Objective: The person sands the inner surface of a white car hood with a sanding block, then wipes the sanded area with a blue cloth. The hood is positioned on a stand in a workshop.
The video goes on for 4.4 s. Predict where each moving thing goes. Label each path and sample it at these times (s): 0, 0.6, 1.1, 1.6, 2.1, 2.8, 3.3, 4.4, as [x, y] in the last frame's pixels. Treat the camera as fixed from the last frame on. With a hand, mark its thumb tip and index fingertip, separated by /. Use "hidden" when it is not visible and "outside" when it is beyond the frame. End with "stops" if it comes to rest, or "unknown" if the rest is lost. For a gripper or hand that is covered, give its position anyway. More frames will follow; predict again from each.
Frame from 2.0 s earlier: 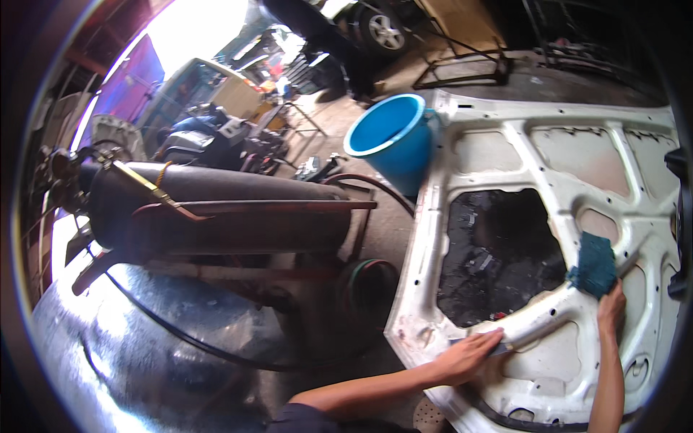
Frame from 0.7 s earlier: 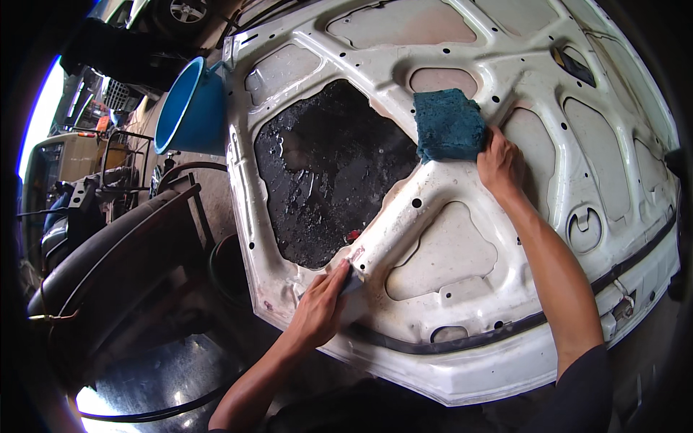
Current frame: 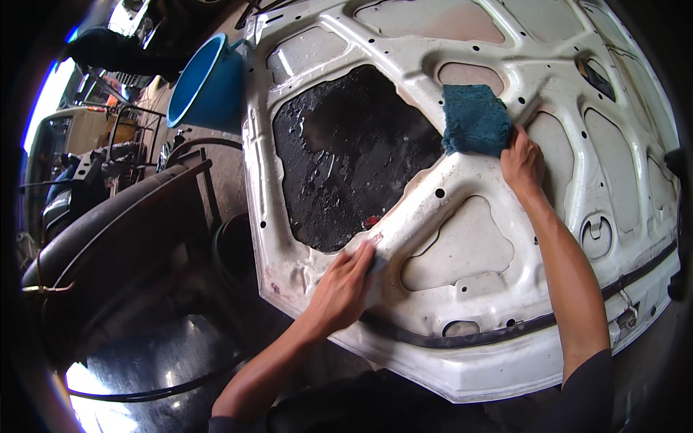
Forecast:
dark grey sanding block: [357, 268] [351, 272] [354, 269] [366, 260] [361, 269] [390, 109] hidden [443, 193]
left hand: [375, 273]/[375, 238] [366, 276]/[370, 243] [367, 277]/[369, 242] [367, 280]/[370, 240] [370, 276]/[371, 240] [393, 131]/[390, 115] [347, 207]/[347, 195] [358, 254]/[356, 241]
right hand: [513, 137]/[513, 127] [514, 134]/[512, 129] [512, 134]/[510, 128] [510, 137]/[511, 126] [509, 143]/[512, 127] [437, 123]/[450, 107] [405, 188]/[397, 181] [404, 237]/[400, 229]

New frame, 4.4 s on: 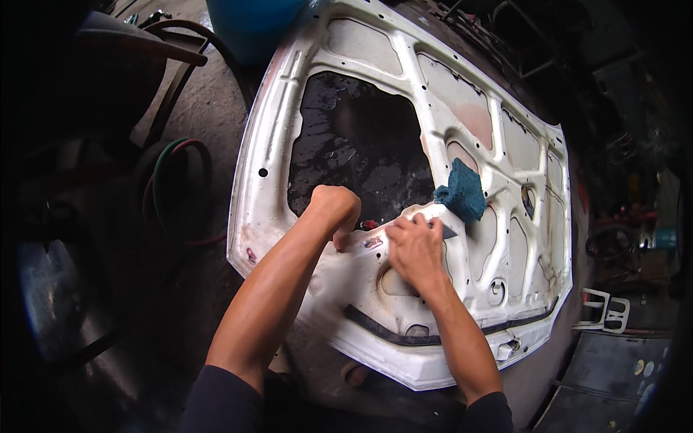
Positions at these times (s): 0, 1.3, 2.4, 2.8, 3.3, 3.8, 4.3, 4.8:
dark grey sanding block: [435, 229] [422, 236] [432, 228] [433, 227] [437, 222] [424, 232] [414, 237] [413, 231]
left hand: [334, 248]/[331, 234] [335, 250]/[332, 236] [337, 254]/[332, 239] [337, 252]/[332, 238] [339, 250]/[330, 235] [338, 252]/[331, 233] [340, 251]/[337, 227] [344, 235]/[349, 225]

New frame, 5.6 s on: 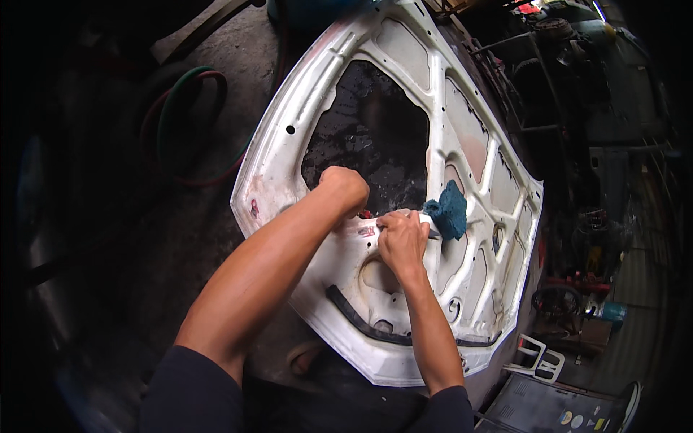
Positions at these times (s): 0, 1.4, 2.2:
dark grey sanding block: [424, 229] [381, 225] [382, 237]
left hand: [334, 224]/[338, 209] [329, 227]/[328, 213] [328, 228]/[325, 214]
right hand: [380, 236]/[371, 227] [362, 247]/[352, 230] [366, 242]/[366, 231]

